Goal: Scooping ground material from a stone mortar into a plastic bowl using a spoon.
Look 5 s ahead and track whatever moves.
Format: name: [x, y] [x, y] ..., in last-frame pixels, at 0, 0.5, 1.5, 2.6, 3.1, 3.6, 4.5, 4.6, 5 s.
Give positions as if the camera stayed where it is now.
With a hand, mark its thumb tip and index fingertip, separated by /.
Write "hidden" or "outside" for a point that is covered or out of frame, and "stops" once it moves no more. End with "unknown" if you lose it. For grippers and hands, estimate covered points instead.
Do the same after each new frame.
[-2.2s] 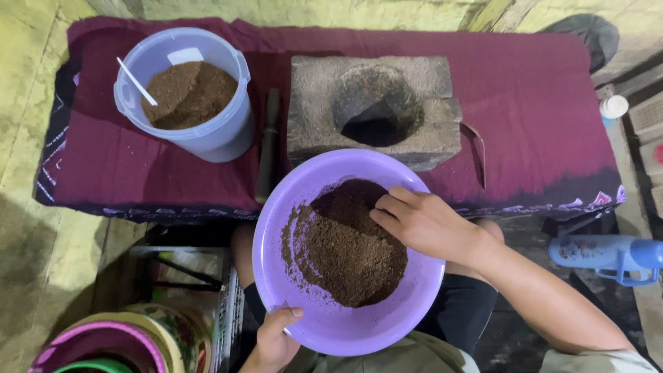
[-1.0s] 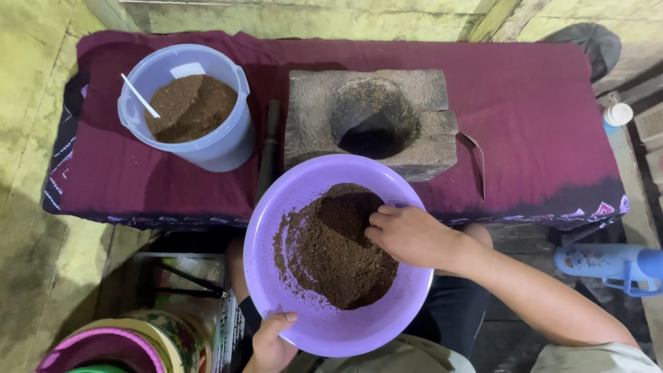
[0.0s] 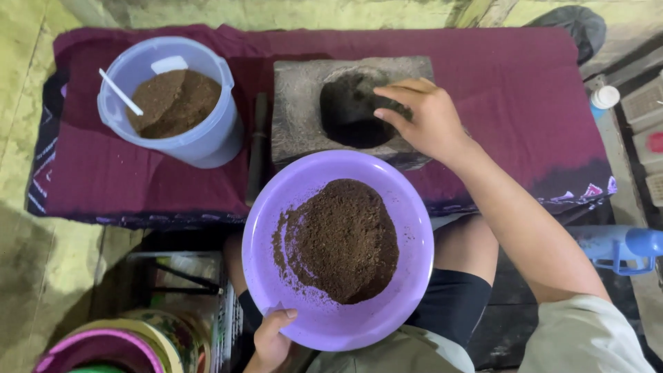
purple plastic bowl: [338, 250] [343, 252] [345, 252] [339, 254] [342, 253] [344, 253] [344, 262] [342, 262] [348, 262]
left hand: [292, 320]/[294, 316] [299, 314]/[297, 322] [300, 315]/[284, 321] [294, 321]/[277, 327] [297, 320]/[281, 326] [301, 323]/[283, 327] [297, 327]/[295, 283] [297, 326]/[298, 282] [302, 323]/[300, 284]
right hand: [377, 114]/[375, 91] [371, 201]/[368, 205] [376, 203]/[376, 208] [397, 229]/[390, 235] [397, 231]/[395, 239] [348, 234]/[356, 227] [369, 118]/[366, 115] [371, 115]/[364, 113] [381, 110]/[366, 110]

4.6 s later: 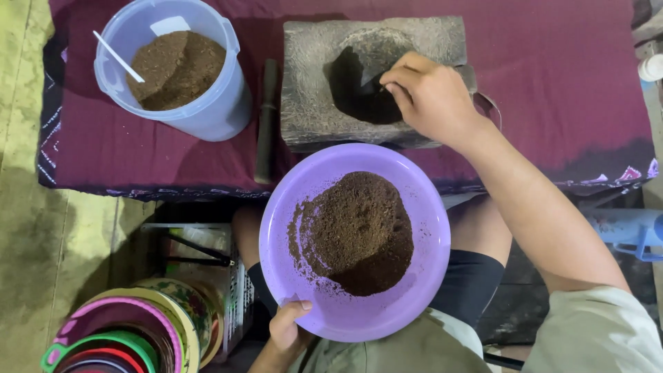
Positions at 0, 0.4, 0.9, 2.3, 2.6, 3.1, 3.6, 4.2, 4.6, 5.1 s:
purple plastic bowl: [354, 242] [361, 242] [362, 237] stops
left hand: [308, 305]/[309, 261] [312, 302]/[311, 262] [309, 306]/[309, 302] [310, 304]/[314, 303] [313, 295]/[324, 277] [312, 293]/[322, 279] [308, 301]/[297, 301] [314, 297]/[296, 301] [314, 295]/[303, 295] [312, 292]/[320, 280]
right hand: [392, 85]/[384, 83] [403, 79]/[387, 80] [392, 85]/[395, 81] [393, 140]/[387, 140] [394, 91]/[397, 82] [399, 84]/[401, 86] [400, 176]/[401, 177] [416, 242]/[410, 250] [416, 238]/[399, 239] [416, 227]/[387, 230]

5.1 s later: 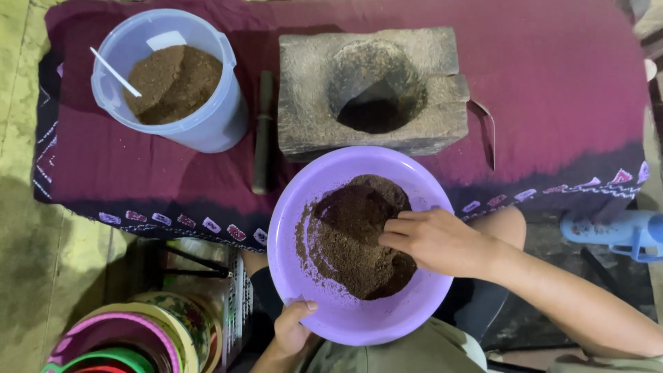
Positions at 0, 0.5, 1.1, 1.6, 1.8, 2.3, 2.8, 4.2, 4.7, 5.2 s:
purple plastic bowl: [362, 246] [361, 246] [363, 244] [360, 243] [364, 246] [386, 244] [426, 244] [550, 237] [568, 236] [544, 234]
left hand: [312, 304]/[320, 292] [313, 315]/[315, 318] [312, 313]/[312, 308] [302, 314]/[307, 309] [313, 310]/[322, 279] [339, 302]/[338, 256] [366, 298]/[370, 254] [489, 226]/[482, 207] [480, 231]/[474, 218] [472, 236]/[468, 221]
right hand: [415, 237]/[386, 241] [399, 218]/[387, 221] [401, 96]/[392, 90] [412, 150]/[386, 149] [380, 228]/[373, 198] [435, 233]/[415, 238] [470, 262]/[472, 256] [573, 320]/[600, 292] [636, 298]/[636, 278] [597, 299]/[596, 275]

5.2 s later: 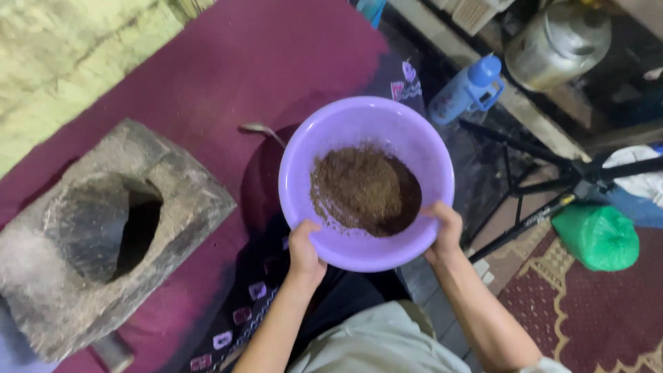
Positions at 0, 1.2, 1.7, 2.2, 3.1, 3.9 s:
purple plastic bowl: [367, 183] [360, 183] [354, 204] [350, 226] [295, 272] [297, 270]
metal spoon: [268, 132] [268, 132] [268, 132] [268, 132] [267, 129] [314, 209]
left hand: [324, 226]/[320, 209] [311, 240]/[300, 218] [315, 264]/[302, 241] [283, 268]/[280, 242] [267, 343]/[263, 321] [275, 350]/[275, 332]
right hand: [421, 215]/[419, 186] [394, 221]/[397, 185] [406, 226]/[403, 186] [400, 197]/[388, 182] [279, 145]/[291, 140] [358, 212]/[354, 205]

